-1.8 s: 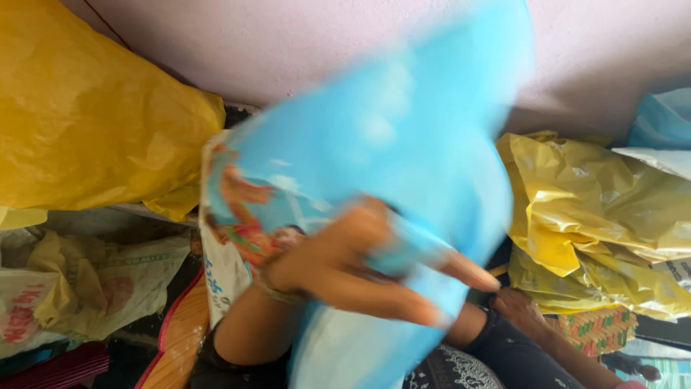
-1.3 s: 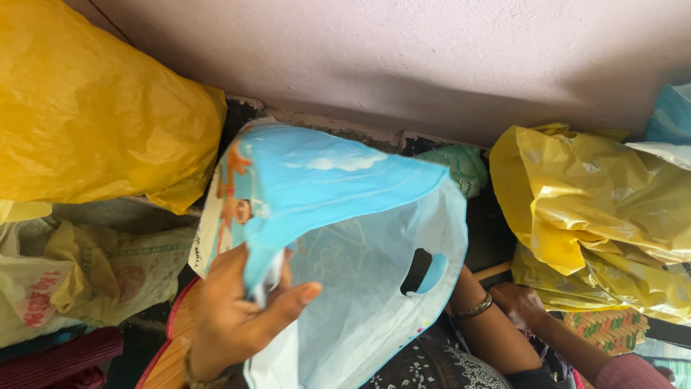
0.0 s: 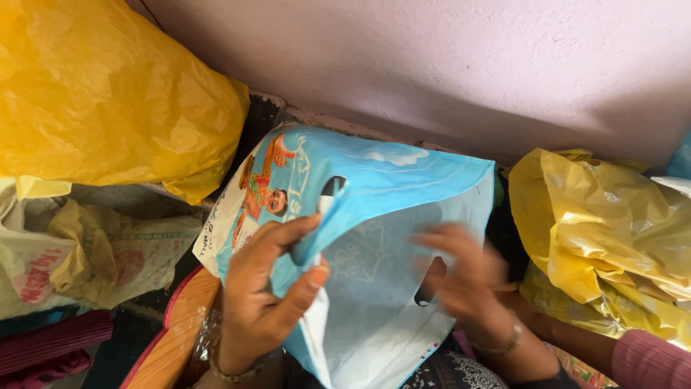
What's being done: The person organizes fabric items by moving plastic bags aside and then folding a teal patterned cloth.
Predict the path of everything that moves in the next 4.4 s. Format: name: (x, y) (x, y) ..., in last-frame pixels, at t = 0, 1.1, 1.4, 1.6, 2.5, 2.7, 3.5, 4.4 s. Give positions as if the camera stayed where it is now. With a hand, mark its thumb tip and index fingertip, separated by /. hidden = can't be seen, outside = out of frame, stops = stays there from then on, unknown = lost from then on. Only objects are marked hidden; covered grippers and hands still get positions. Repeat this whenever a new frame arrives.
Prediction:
light blue printed GV Mall plastic bag: (345, 227) (327, 228) (335, 222) (336, 220) (335, 198) (343, 200) (355, 216) (258, 163)
bright golden-yellow plastic bag: (113, 103) (113, 103) (113, 103) (113, 103) (113, 103) (113, 103) (113, 103) (94, 73)
left hand: (325, 273)/(315, 221) (327, 271)/(310, 222) (357, 286)/(353, 235) (362, 285)/(359, 235) (360, 250)/(353, 204) (367, 255)/(360, 208) (324, 256)/(308, 229) (129, 119)/(103, 113)
right hand: (420, 258)/(420, 234) (373, 267)/(371, 227) (343, 267)/(340, 230) (318, 262)/(315, 224) (350, 219)/(351, 189) (371, 222)/(372, 195) (426, 247)/(430, 228) (536, 259)/(547, 249)

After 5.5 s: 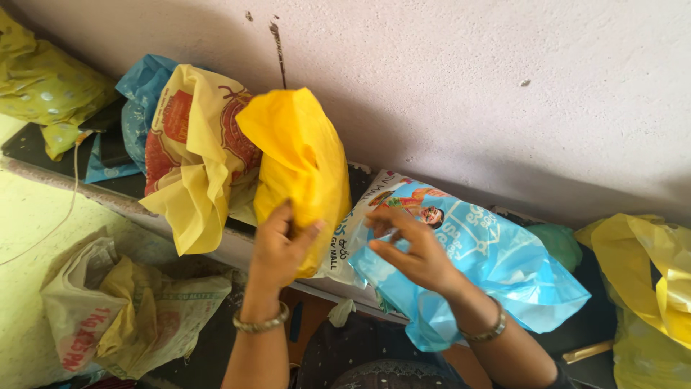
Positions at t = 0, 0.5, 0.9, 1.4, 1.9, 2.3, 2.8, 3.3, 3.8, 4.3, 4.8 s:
bright golden-yellow plastic bag: (300, 173) (300, 185) (300, 190) (295, 192) (310, 215) (314, 211) (311, 200) (311, 196) (260, 186) (258, 177) (265, 182)
left hand: (323, 224)/(315, 208) (345, 238)/(336, 228) (242, 211)/(238, 201) (260, 238)/(224, 204) (236, 274)/(231, 231) (254, 277)/(246, 233) (325, 228)/(308, 214) (325, 193)/(300, 171) (260, 192)/(248, 177) (274, 232)/(250, 218) (471, 359)/(442, 292)
right hand: (371, 246)/(369, 214) (347, 216)/(348, 212) (383, 206)/(369, 205) (391, 223)/(380, 228) (414, 245)/(407, 238) (396, 256)/(412, 217) (406, 255)/(410, 225) (406, 265)/(404, 230) (579, 292)/(587, 284) (495, 336)/(496, 322) (460, 308)/(461, 290)

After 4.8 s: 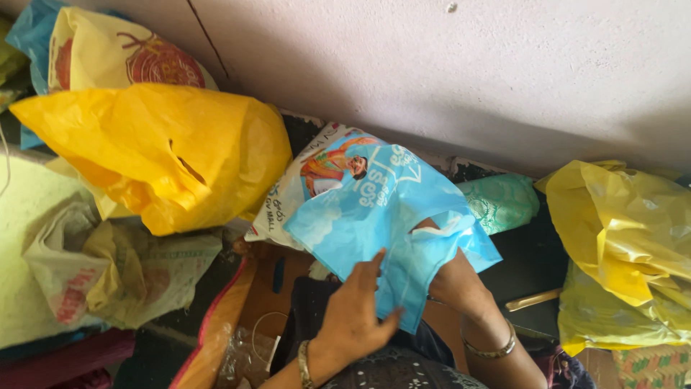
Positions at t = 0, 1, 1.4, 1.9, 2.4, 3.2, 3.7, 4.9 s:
light blue printed GV Mall plastic bag: (378, 211) (413, 238) (389, 212) (415, 221) (400, 213) (403, 209) (389, 251) (389, 251)
teal patterned cloth: (499, 202) (499, 202) (499, 202) (499, 202) (492, 178) (570, 184) (675, 286) (626, 283)
left hand: (404, 311)/(379, 248) (356, 253)/(353, 237) (377, 223)/(374, 209) (373, 210)/(368, 196) (358, 215)/(350, 201) (365, 223)/(350, 172) (482, 309)/(477, 268) (508, 338)/(497, 302)
right hand: (403, 262)/(404, 244) (505, 253)/(493, 246) (493, 224)/(480, 222) (459, 215)/(453, 202) (437, 188)/(432, 177) (501, 204)/(509, 182) (660, 307)/outside (563, 314)/(566, 277)

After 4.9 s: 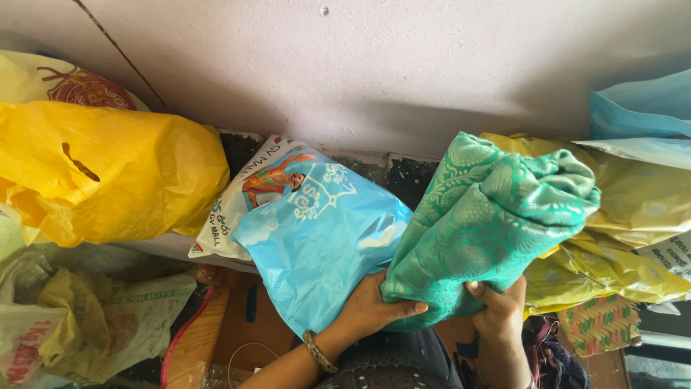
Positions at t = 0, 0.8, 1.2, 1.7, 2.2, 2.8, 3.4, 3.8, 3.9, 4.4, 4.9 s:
light blue printed GV Mall plastic bag: (313, 221) (313, 221) (313, 221) (313, 221) (262, 177) (241, 202) stops
teal patterned cloth: (486, 227) (398, 255) (499, 295) (531, 280) (364, 222) (358, 237) (358, 177) (329, 210) (328, 211) (328, 216) (329, 219)
left hand: (425, 307)/(422, 277) (380, 315)/(383, 305) (423, 383)/(415, 328) (407, 287)/(416, 263) (282, 185)/(269, 172) (350, 272)/(337, 236) (248, 208)/(250, 201) (350, 253)/(316, 220) (366, 270)/(330, 230) (336, 253)/(323, 247) (353, 263)/(342, 251)
right hand: (474, 276)/(480, 244) (412, 278)/(444, 248) (442, 316)/(430, 291) (502, 284)/(467, 253) (441, 225)/(412, 225) (386, 256)/(390, 258) (439, 209)/(429, 196) (381, 237)/(393, 224) (368, 255)/(383, 239) (357, 288)/(372, 251) (376, 275)/(389, 255)

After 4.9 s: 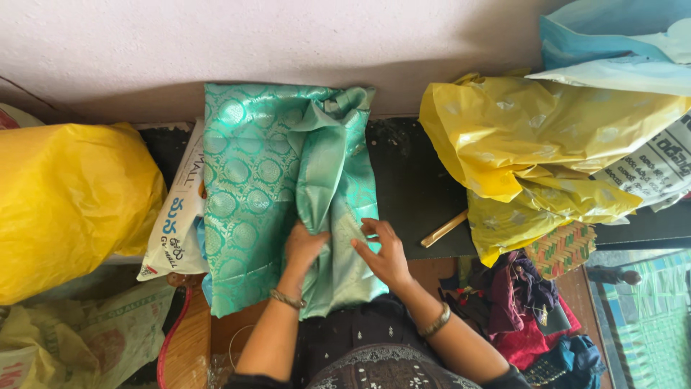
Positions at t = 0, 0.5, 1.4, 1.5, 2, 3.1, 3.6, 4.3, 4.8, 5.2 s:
teal patterned cloth: (294, 197) (325, 197) (360, 207) (362, 204) (362, 205) (353, 201) (357, 204) (358, 201) (353, 204) (293, 208)
left hand: (331, 234)/(318, 224) (391, 257)/(391, 243) (399, 279)/(399, 258) (394, 282)/(393, 268) (367, 262)/(331, 231) (319, 258)/(315, 246) (316, 266)/(301, 236) (314, 264)/(301, 241) (330, 274)/(323, 261) (211, 266)/(213, 261)
right hand: (354, 244)/(363, 219) (417, 219)/(425, 210) (390, 238)/(410, 224) (375, 240)/(407, 211) (338, 241)/(336, 206) (430, 237)/(424, 238) (376, 236)/(372, 232) (415, 218)/(424, 213) (325, 330)/(303, 271) (387, 242)/(381, 234)

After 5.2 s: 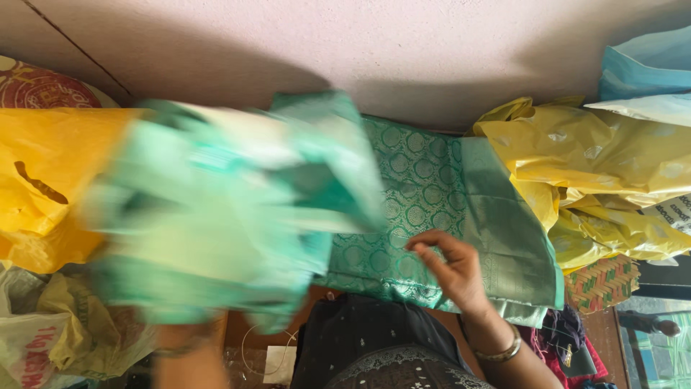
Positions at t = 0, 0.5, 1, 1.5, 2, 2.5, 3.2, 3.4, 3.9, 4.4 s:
teal patterned cloth: (324, 211) (286, 205) (296, 203) (295, 198) (299, 186) (290, 188) (298, 195) (295, 191) (303, 221) (319, 179)
left hand: (239, 256)/(241, 253) (132, 328)/(166, 327) (215, 280)/(225, 277) (145, 272)/(148, 271) (141, 225)/(101, 228) (95, 291)/(47, 308) (108, 292)/(102, 287) (117, 262)/(68, 291) (54, 269)/(9, 277) (28, 291)/outside
right hand: (416, 254)/(410, 245) (409, 308)/(409, 310) (455, 269)/(456, 275) (465, 269)/(455, 272) (451, 246)/(442, 248) (451, 245)/(442, 249) (524, 284)/(502, 276) (529, 269)/(518, 271) (557, 239)/(563, 242) (580, 218)/(591, 217)

